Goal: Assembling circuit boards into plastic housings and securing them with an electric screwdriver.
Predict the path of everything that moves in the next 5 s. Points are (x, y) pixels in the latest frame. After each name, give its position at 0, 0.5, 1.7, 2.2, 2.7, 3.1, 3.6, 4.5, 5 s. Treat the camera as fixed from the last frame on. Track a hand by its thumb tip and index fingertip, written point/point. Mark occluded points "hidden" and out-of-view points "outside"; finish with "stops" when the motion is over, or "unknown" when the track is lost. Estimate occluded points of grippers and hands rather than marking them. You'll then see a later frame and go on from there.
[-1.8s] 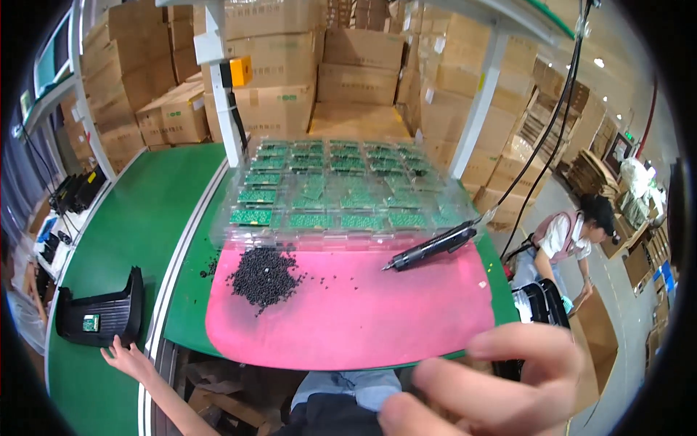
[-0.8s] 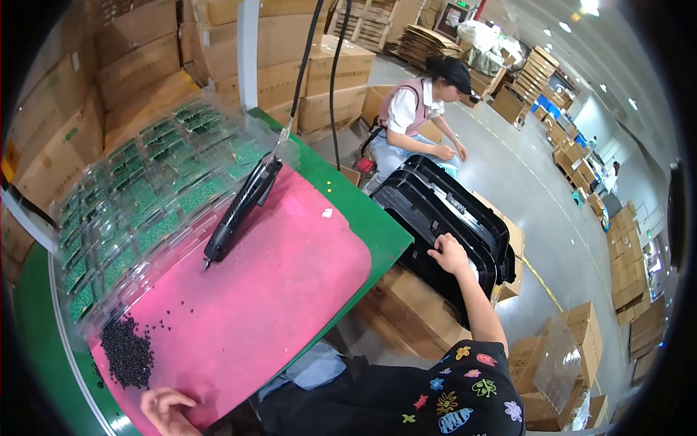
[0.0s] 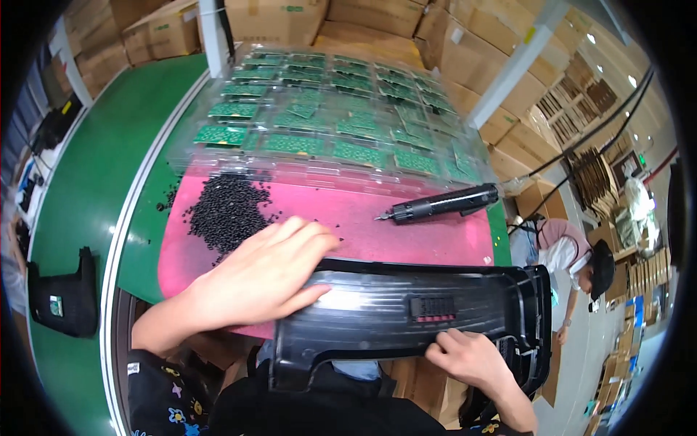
black plastic housing: (403, 314) (375, 298) (365, 301) stops
green circuit board: hidden hidden (389, 247) (395, 305) (390, 292) (399, 287) stops
black electric screwdriver: (441, 204) (441, 204) (441, 204) (441, 204) (441, 204) (441, 204) (441, 200) (440, 177) (503, 286)
left hand: (324, 287)/(326, 247) (305, 262)/(315, 245) (341, 272)/(366, 219) (365, 321)/(373, 281) (362, 310)/(366, 274) (373, 298)/(372, 260) (294, 232)/(311, 219) (297, 221)/(302, 212) (378, 278)/(383, 269)
right hand: (443, 358)/(447, 354) (271, 156)/(265, 131) (415, 267)/(426, 209) (424, 322)/(429, 284) (420, 308)/(423, 270) (426, 310)/(434, 265) (477, 193)/(484, 172) (439, 166)/(433, 146) (588, 315)/(570, 259)

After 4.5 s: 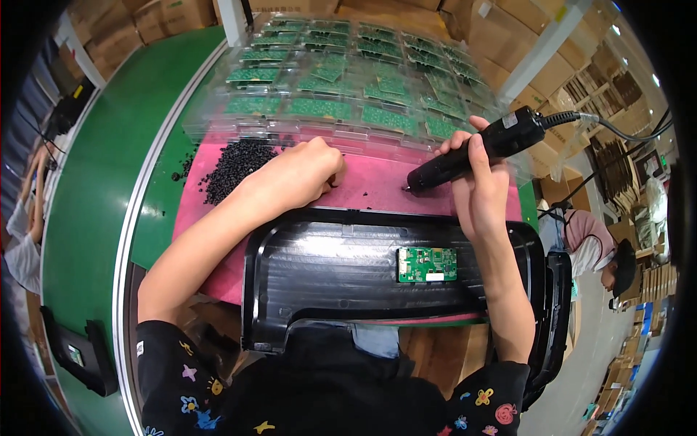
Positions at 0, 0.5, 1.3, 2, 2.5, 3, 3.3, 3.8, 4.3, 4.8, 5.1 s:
black electric screwdriver: (477, 149) (555, 271) (529, 260) (520, 259) (541, 241) (536, 235) (533, 219) (528, 238) (515, 253) (502, 236) (498, 227)
left hand: (324, 189)/(330, 180) (410, 253)/(417, 243) (414, 272)/(422, 258) (410, 265)/(416, 253) (385, 258)/(402, 252) (366, 265)/(404, 262) (365, 266)/(408, 261) (377, 260)/(407, 253) (412, 258)/(427, 241) (401, 239)/(409, 228) (397, 248)/(394, 238)
right hand: (478, 137)/(471, 116) (624, 311)/(613, 248) (577, 365)/(584, 291) (565, 371)/(577, 296) (559, 260)/(549, 216) (553, 242)/(534, 210) (544, 224)/(523, 200) (568, 274)/(550, 225) (594, 332)/(596, 277) (551, 290)/(532, 219) (511, 237)/(490, 198)

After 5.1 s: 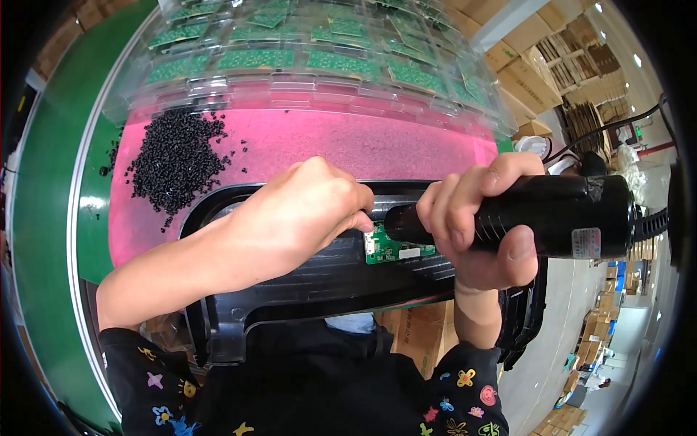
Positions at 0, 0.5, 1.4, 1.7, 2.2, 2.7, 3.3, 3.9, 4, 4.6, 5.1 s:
black plastic housing: (354, 255) (354, 255) (354, 255) (354, 255) (354, 255) (354, 255) (354, 255) (354, 255) (354, 255) (354, 255) (339, 260)
black electric screwdriver: (512, 218) (505, 195) (534, 287) (531, 291) (506, 274) (497, 263) (536, 301) (539, 257) (538, 256) (534, 237) (491, 146)
left hand: (361, 224)/(357, 210) (350, 232)/(337, 224) (374, 258)/(373, 236) (369, 272)/(374, 247) (343, 264)/(337, 254) (336, 264)/(337, 250) (368, 260)/(381, 246) (361, 251)/(375, 232) (359, 251)/(374, 233) (362, 230)/(376, 218) (244, 224)/(232, 211)
right hand: (530, 234)/(491, 168) (478, 215)/(449, 153) (599, 363)/(609, 278) (586, 369)/(598, 279) (516, 329)/(497, 245) (455, 340)/(446, 251) (588, 372)/(597, 300) (563, 276)/(544, 225) (565, 273)/(545, 223) (547, 248)/(524, 205) (541, 171)/(528, 152)

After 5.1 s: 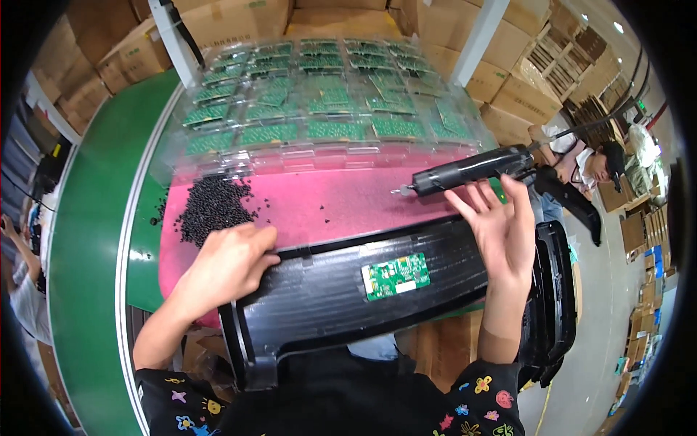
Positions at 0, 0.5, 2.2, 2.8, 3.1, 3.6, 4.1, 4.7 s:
black plastic housing: (354, 290) (86, 194) (65, 288) (65, 288) (65, 288) (65, 288) (65, 288) hidden
green circuit board: (395, 277) (75, 163) (51, 297) (51, 297) (51, 297) (51, 297) (51, 297) hidden
black electric screwdriver: (470, 171) (448, 166) stops
black plastic housing: hidden hidden (390, 280) (377, 277) (373, 274) (371, 275) (368, 272) (371, 280)
left hand: (271, 259)/(261, 249) (86, 306)/(76, 290) (322, 249)/(318, 224) (317, 244)/(312, 228) (314, 239)/(309, 221) (312, 235)/(311, 217) (319, 237)/(315, 219) (285, 207)/(307, 165)
right hand: (509, 179)/(498, 167) (579, 278)/(599, 269) (443, 314)/(446, 293) (202, 146)/(209, 117) (208, 142)/(212, 110) (203, 142)/(208, 104) (199, 144)/(213, 114) (394, 224)/(341, 193)

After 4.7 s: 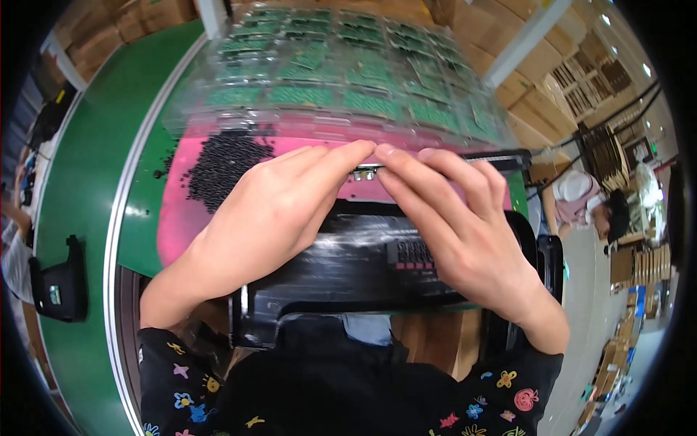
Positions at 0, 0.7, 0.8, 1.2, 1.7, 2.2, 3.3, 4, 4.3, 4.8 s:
black electric screwdriver: (479, 162) (479, 162) (479, 162) (479, 162) (479, 162) (476, 163) (562, 271) (545, 281) (545, 265) (535, 227)
green circuit board: (368, 171) (430, 249) (420, 256) stops
left hand: (327, 180)/(363, 138) (386, 269)/(406, 227) (380, 272)/(399, 233) (373, 275)/(393, 237) (369, 228)/(376, 190) (265, 188)/(275, 171) (425, 242)/(432, 231) (416, 263)/(423, 244) (415, 252)/(425, 234) (394, 258)/(400, 248)
right hand: (435, 217)/(397, 176) (451, 270)/(462, 231) (444, 275)/(450, 237) (440, 277)/(444, 239) (458, 274)/(475, 218) (511, 153)/(518, 143) (623, 329)/(622, 252) (598, 356)/(611, 275) (596, 341)/(598, 247) (585, 262)/(542, 200)

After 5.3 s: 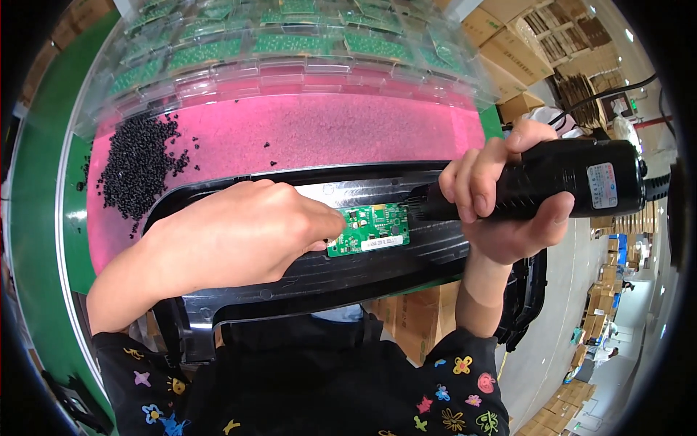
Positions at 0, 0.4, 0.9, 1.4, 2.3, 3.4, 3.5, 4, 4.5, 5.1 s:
black electric screwdriver: (528, 185) (522, 176) (516, 294) (507, 314) (525, 311) (525, 254) (524, 258) (520, 239) (527, 283) (505, 240)
left hand: (309, 252)/(317, 236) (299, 251)/(314, 235) (334, 248)/(344, 234) (337, 248)/(349, 236) (332, 251)/(339, 239) (313, 233)/(318, 220) (312, 234)/(317, 222) (316, 238)/(314, 229) (331, 235)/(336, 222) (323, 204)/(329, 189)
right hand: (591, 205)/(513, 131) (567, 197)/(491, 119) (602, 373)/(619, 262) (576, 398)/(611, 287) (578, 393)/(606, 300) (566, 333)/(550, 223) (567, 337)/(552, 229) (562, 309)/(529, 216) (581, 357)/(577, 250) (613, 313)/(549, 158)

